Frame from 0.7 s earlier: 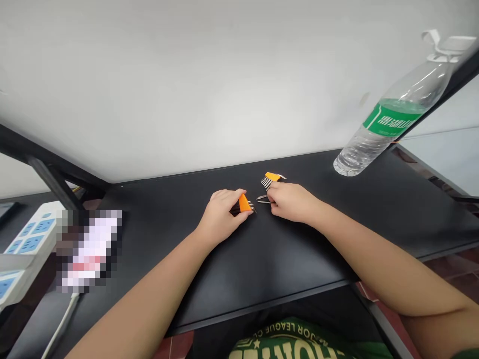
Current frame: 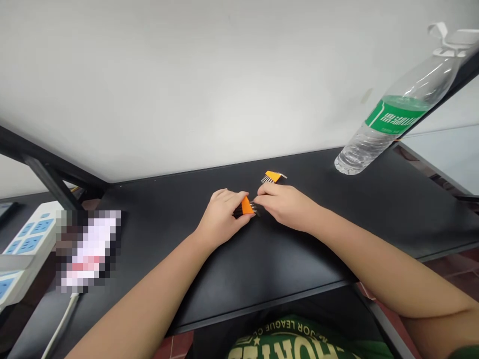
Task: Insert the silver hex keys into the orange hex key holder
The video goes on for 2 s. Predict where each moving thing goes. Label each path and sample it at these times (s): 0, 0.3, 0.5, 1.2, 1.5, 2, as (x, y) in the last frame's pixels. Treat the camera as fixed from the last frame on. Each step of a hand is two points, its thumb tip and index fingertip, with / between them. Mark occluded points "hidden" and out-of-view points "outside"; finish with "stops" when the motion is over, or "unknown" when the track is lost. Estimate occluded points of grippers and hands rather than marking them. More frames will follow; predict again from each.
right hand: (265, 201)/(257, 207) (258, 205)/(256, 209) (253, 206)/(254, 205) (273, 195)/(272, 198) (275, 195)/(277, 200) (271, 197)/(269, 202)

